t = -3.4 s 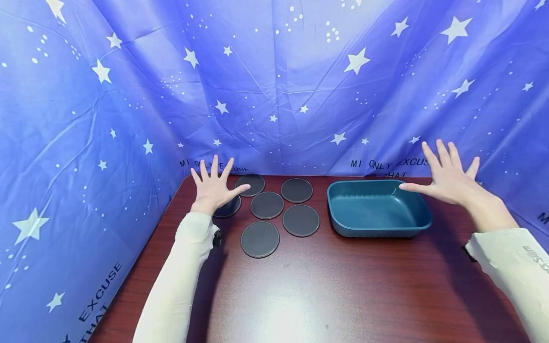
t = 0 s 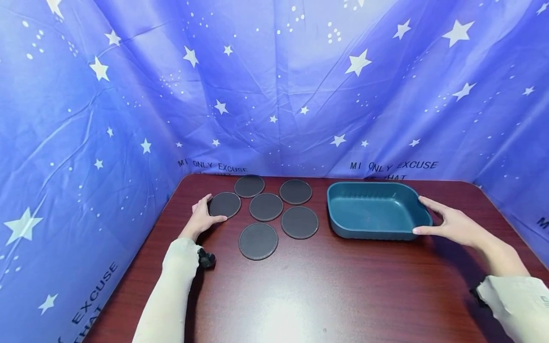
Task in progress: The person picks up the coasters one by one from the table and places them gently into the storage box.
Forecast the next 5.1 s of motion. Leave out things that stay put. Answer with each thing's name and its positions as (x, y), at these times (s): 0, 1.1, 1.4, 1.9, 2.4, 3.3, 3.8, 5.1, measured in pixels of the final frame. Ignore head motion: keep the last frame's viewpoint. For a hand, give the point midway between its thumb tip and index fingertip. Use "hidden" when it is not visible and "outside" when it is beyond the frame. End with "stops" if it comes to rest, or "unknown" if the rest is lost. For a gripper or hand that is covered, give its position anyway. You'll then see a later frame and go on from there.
round black coaster: (225, 205) (221, 204) (221, 202) (231, 197) (247, 195) (285, 191) (301, 192) (353, 195)
left hand: (220, 205) (212, 205) (212, 205) (222, 198) (238, 196) (276, 190) (290, 189) (344, 190)

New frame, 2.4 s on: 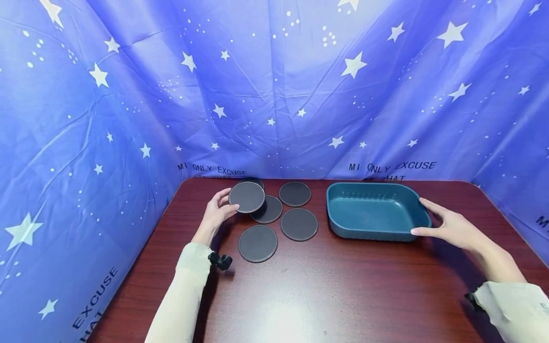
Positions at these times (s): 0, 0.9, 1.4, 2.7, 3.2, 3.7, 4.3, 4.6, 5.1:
round black coaster: (246, 197) (284, 193) (299, 193) (351, 196) (361, 200) (367, 214) stops
left hand: (237, 198) (275, 192) (289, 191) (343, 191) (354, 193) (363, 205) (360, 196) (347, 194) (298, 197)

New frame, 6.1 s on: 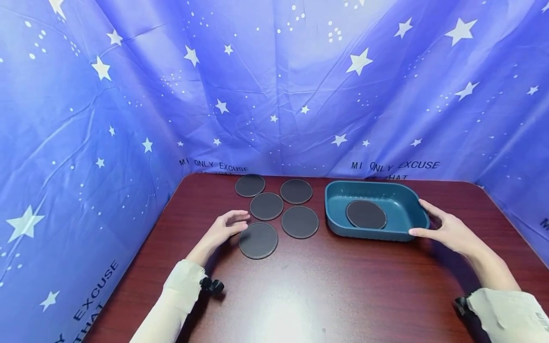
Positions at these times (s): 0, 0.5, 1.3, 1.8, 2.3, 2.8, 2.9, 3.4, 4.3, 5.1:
round black coaster: (258, 240) (258, 240) (260, 240) (264, 235) (263, 232) (267, 233) (267, 232) (272, 230) (286, 223) (307, 215)
left hand: (250, 220) (248, 232) (257, 242) (260, 237) (255, 231) (256, 229) (257, 228) (260, 224) (273, 216) (294, 208)

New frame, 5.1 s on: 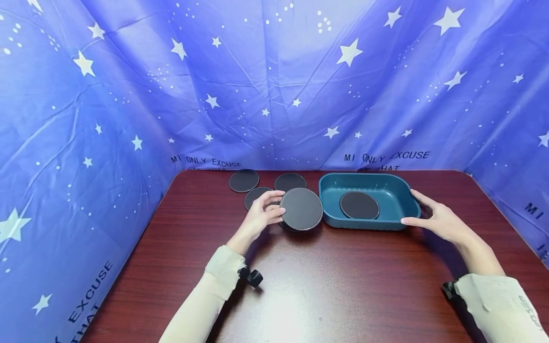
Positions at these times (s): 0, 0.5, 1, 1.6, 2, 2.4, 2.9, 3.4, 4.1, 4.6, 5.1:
round black coaster: (301, 209) (308, 204) (317, 203) (331, 200) (340, 197) (349, 195) (359, 199) (359, 205) stops
left hand: (288, 202) (296, 198) (304, 197) (319, 193) (329, 190) (338, 188) (349, 189) (351, 194) (356, 192) (348, 178) (311, 172)

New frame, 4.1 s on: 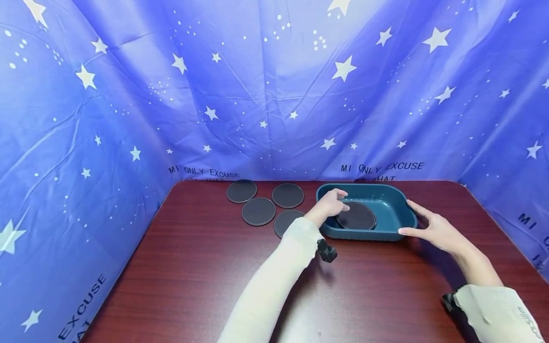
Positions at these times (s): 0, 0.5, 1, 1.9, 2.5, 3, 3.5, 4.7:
round black coaster: (258, 212) (258, 212) (258, 212) (258, 212) (258, 212) (258, 212) (261, 211) (246, 206)
left hand: (352, 201) (345, 188) (308, 181) (246, 197) (248, 209) (252, 210) (259, 212) (240, 207)

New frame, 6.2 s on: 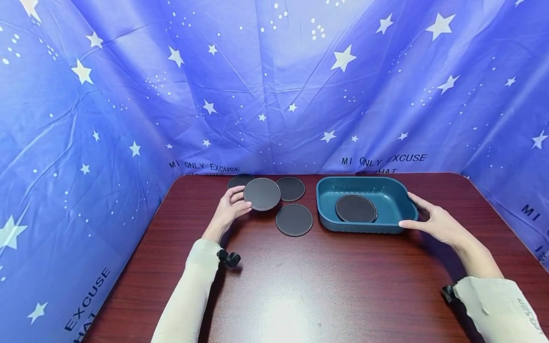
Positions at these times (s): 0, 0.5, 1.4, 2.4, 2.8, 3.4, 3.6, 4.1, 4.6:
round black coaster: (262, 194) (270, 192) (293, 189) (325, 190) (335, 192) (348, 198) (350, 202) (352, 210) (352, 210)
left hand: (250, 196) (258, 193) (281, 189) (313, 188) (324, 188) (339, 192) (343, 194) (347, 196) (335, 189)

